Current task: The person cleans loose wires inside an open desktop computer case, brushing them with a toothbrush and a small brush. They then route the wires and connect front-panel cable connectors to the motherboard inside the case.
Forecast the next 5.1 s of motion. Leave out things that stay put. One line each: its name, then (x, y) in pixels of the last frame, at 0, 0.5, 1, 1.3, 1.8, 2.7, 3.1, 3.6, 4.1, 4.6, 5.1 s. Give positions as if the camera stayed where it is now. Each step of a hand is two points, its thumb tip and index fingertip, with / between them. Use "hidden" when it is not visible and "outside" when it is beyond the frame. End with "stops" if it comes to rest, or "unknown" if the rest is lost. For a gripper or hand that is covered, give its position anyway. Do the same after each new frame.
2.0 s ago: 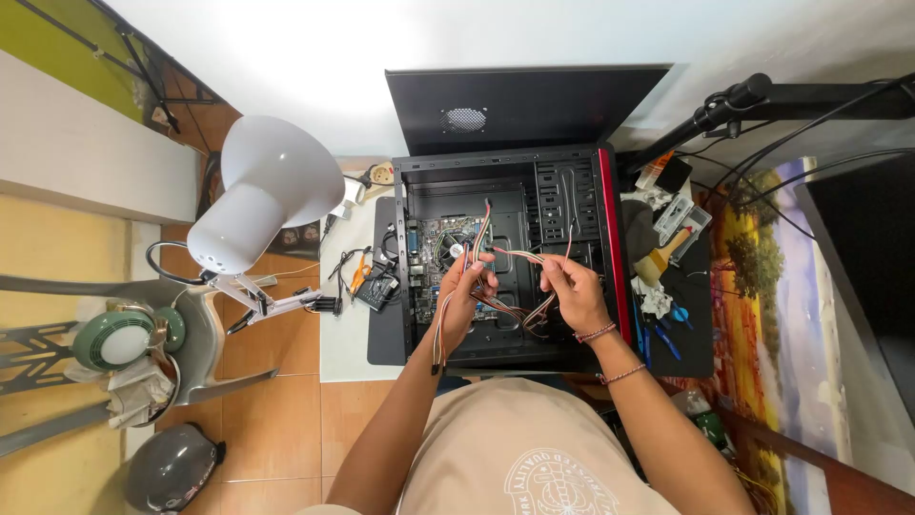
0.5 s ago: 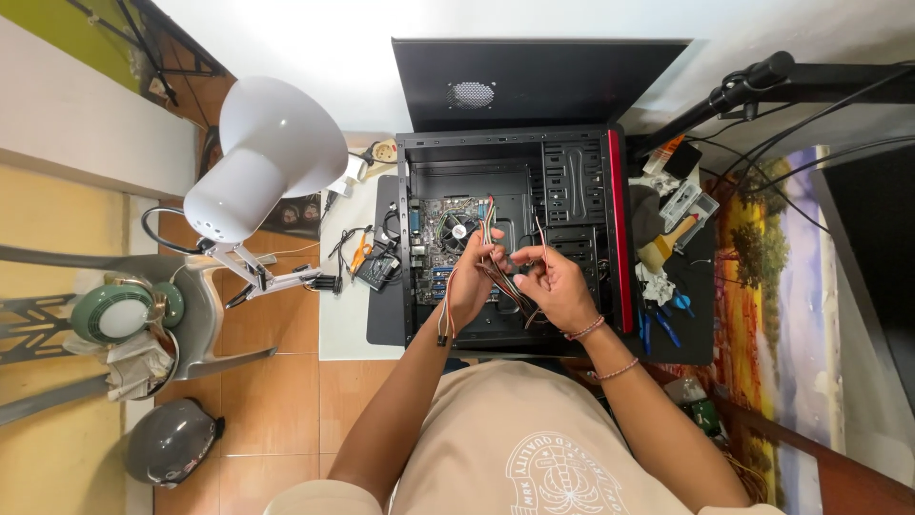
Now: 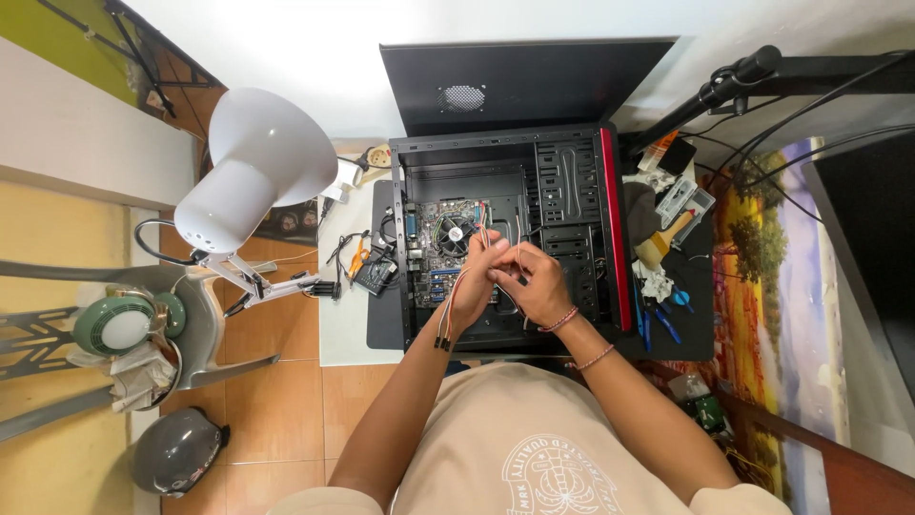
bundle of thin front-panel wires: (489, 265) (498, 273) (499, 267) (494, 265) (504, 269) (506, 268) (529, 271) (553, 251) (552, 258) (534, 259) (510, 261)
left hand: (500, 245)/(498, 236) (491, 257)/(483, 240) (481, 248)/(485, 238) (498, 250)/(497, 242) (501, 255)/(504, 245) (507, 264)/(508, 251) (462, 258)/(460, 246) (452, 305)/(451, 305) (457, 319)/(447, 315) (452, 312)/(439, 312) (497, 241)/(510, 234)
right hand: (490, 274)/(496, 267) (522, 262)/(519, 262) (526, 261)/(521, 257) (504, 282)/(503, 272) (516, 265)/(527, 250) (519, 271)/(516, 253) (549, 255)/(541, 250) (557, 242)/(544, 247) (569, 241)/(533, 244) (533, 261)/(513, 245) (518, 282)/(513, 289)

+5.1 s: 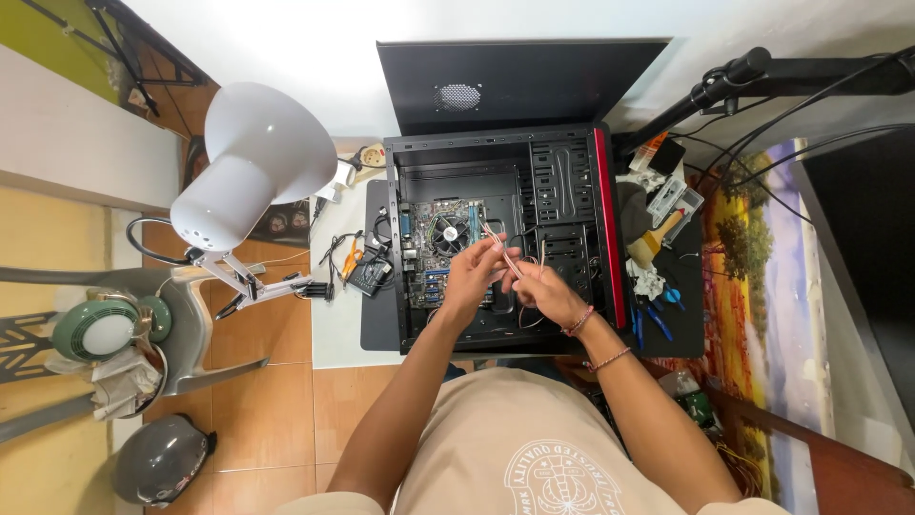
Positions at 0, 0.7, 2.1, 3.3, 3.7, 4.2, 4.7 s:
bundle of thin front-panel wires: (509, 263) (526, 259) (608, 224) (587, 215) (563, 216) (515, 247) (500, 255)
red toothbrush: hidden hidden hidden (635, 261) (718, 223) (606, 207) (559, 249)
left hand: (496, 244)/(508, 237) (527, 253)/(538, 250) (622, 223)/(619, 225) (613, 212)/(611, 214) (586, 218)/(588, 212) (534, 233)/(535, 233) (509, 239)/(510, 242)
right hand: (518, 285)/(512, 292) (548, 260)/(544, 218) (689, 232)/(681, 233) (639, 268)/(644, 263) (717, 221)/(718, 223) (637, 231)/(633, 212) (581, 257)/(571, 250)

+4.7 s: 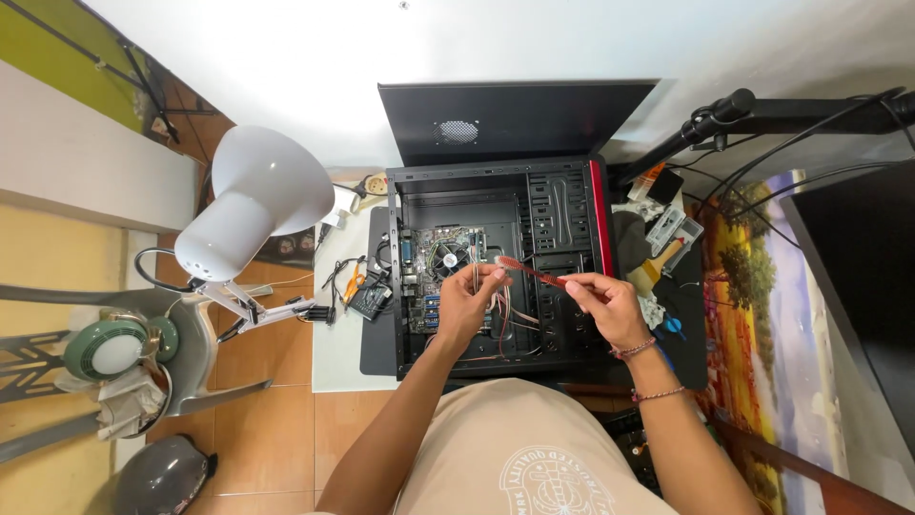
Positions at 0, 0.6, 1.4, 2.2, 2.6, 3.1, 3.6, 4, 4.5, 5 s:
red toothbrush: (550, 280) (557, 281) (558, 284) (566, 276) (562, 278) (571, 266) (566, 260) (557, 279) (556, 284) (594, 256)
left hand: (501, 271)/(503, 273) (503, 277)/(506, 277) (505, 277)/(502, 280) (498, 272)/(499, 278) (501, 274)/(501, 282) (504, 275)/(502, 281) (510, 278)/(510, 282) (506, 275)/(508, 281) (507, 276)/(510, 282) (520, 288)/(521, 290)
right hand: (571, 288)/(562, 282) (575, 287)/(569, 281) (574, 294)/(566, 289) (586, 283)/(577, 278) (587, 286)/(573, 280) (598, 275)/(584, 267) (597, 281)/(584, 265) (583, 292)/(569, 278) (584, 293)/(570, 282) (583, 284)/(579, 268)

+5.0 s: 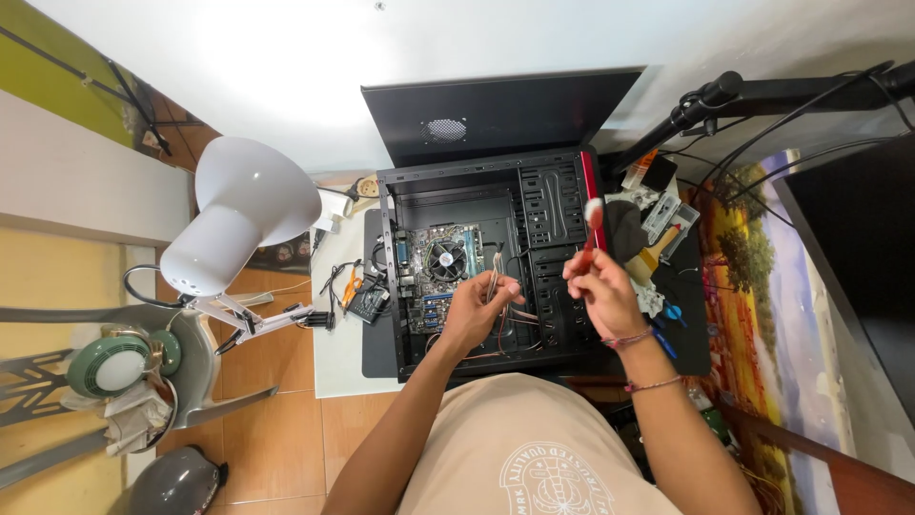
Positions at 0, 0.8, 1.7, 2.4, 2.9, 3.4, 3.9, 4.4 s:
red toothbrush: (588, 250) (560, 262) (565, 264) (557, 263) (547, 259) (546, 260) (534, 258) (532, 259)
left hand: (515, 286)/(516, 288) (524, 303)/(524, 295) (522, 288)/(517, 280) (508, 282)/(480, 291) (514, 283)/(485, 298) (509, 280)/(481, 290) (515, 289)/(483, 291) (516, 286)/(484, 290)
right hand: (578, 279)/(573, 263) (526, 276)/(522, 267) (531, 281)/(534, 267) (525, 285)/(522, 268) (524, 278)/(526, 271) (522, 281)/(524, 273) (520, 282)/(520, 276) (544, 266)/(522, 261)

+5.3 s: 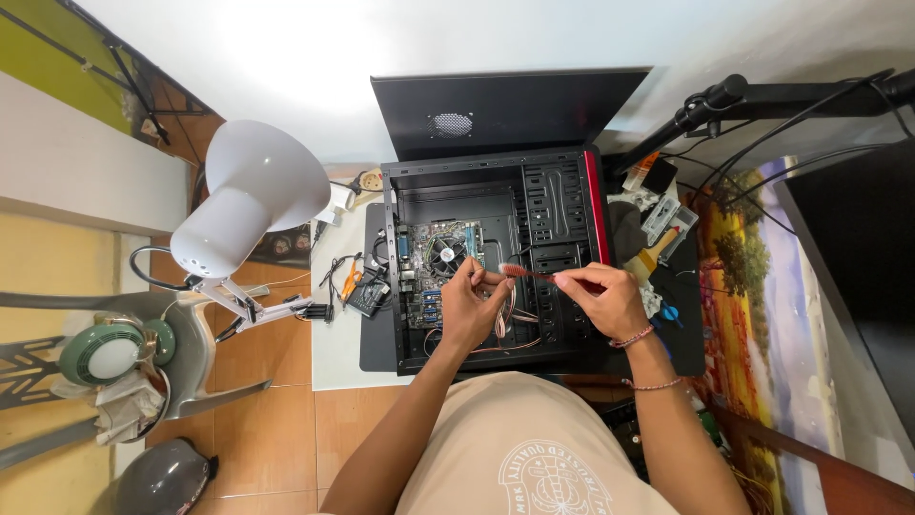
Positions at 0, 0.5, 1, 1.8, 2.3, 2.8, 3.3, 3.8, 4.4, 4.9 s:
bundle of thin front-panel wires: (497, 293) (500, 293) (501, 292) (503, 297) (503, 300) (493, 297) (487, 301) (484, 300) (484, 300) (522, 295)
red toothbrush: (555, 279) (557, 283) (558, 277) (574, 267) (566, 278) (574, 246) (560, 225) (551, 235) (541, 249) (541, 249)
left hand: (508, 280)/(479, 286) (510, 285)/(488, 289) (511, 283)/(486, 290) (514, 284)/(479, 286) (513, 289)/(481, 286) (505, 286)/(470, 284) (492, 286)/(459, 289) (493, 286)/(461, 290) (496, 285)/(465, 292) (535, 287)/(504, 289)
right hand: (560, 281)/(561, 276) (564, 284)/(564, 283) (565, 277)/(568, 278) (579, 270)/(580, 268) (570, 280)/(570, 279) (579, 260)/(581, 247) (555, 265)/(555, 242) (546, 265)/(557, 225) (545, 275)/(548, 273) (649, 268)/(646, 266)

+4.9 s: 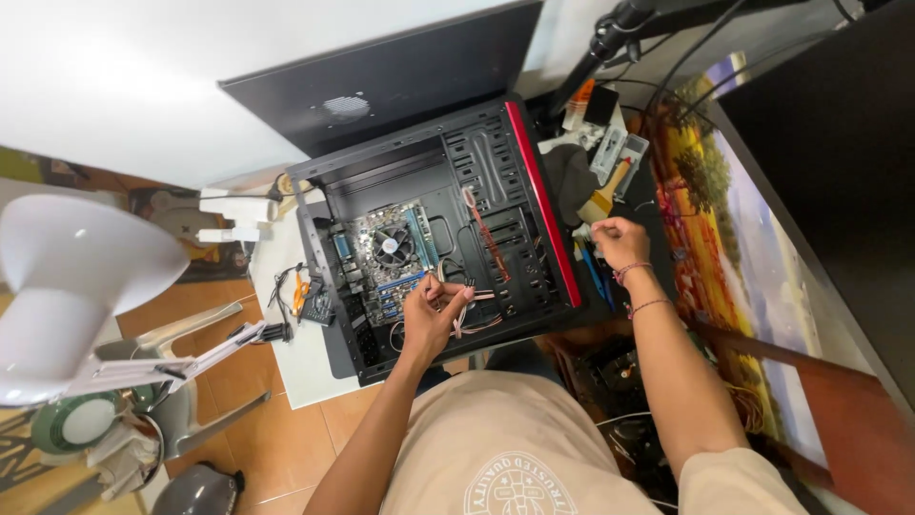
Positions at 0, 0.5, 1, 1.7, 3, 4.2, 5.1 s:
bundle of thin front-panel wires: (456, 302) (488, 273) (495, 268) (468, 285) (429, 297) stops
small yellow-handled brush: hidden (585, 234) (580, 237) (616, 228) (460, 272) (446, 282) (456, 281)
left hand: (468, 290)/(436, 299) (512, 270)/(481, 274) (512, 263)/(482, 269) (481, 270)/(459, 279) (443, 304)/(440, 285) (423, 285)/(427, 290) (424, 289)/(425, 297)
right hand: (596, 231)/(594, 228) (584, 236)/(578, 224) (580, 240)/(580, 229) (620, 223)/(624, 211) (429, 281)/(433, 275) (448, 289)/(452, 279) (459, 289)/(453, 272)

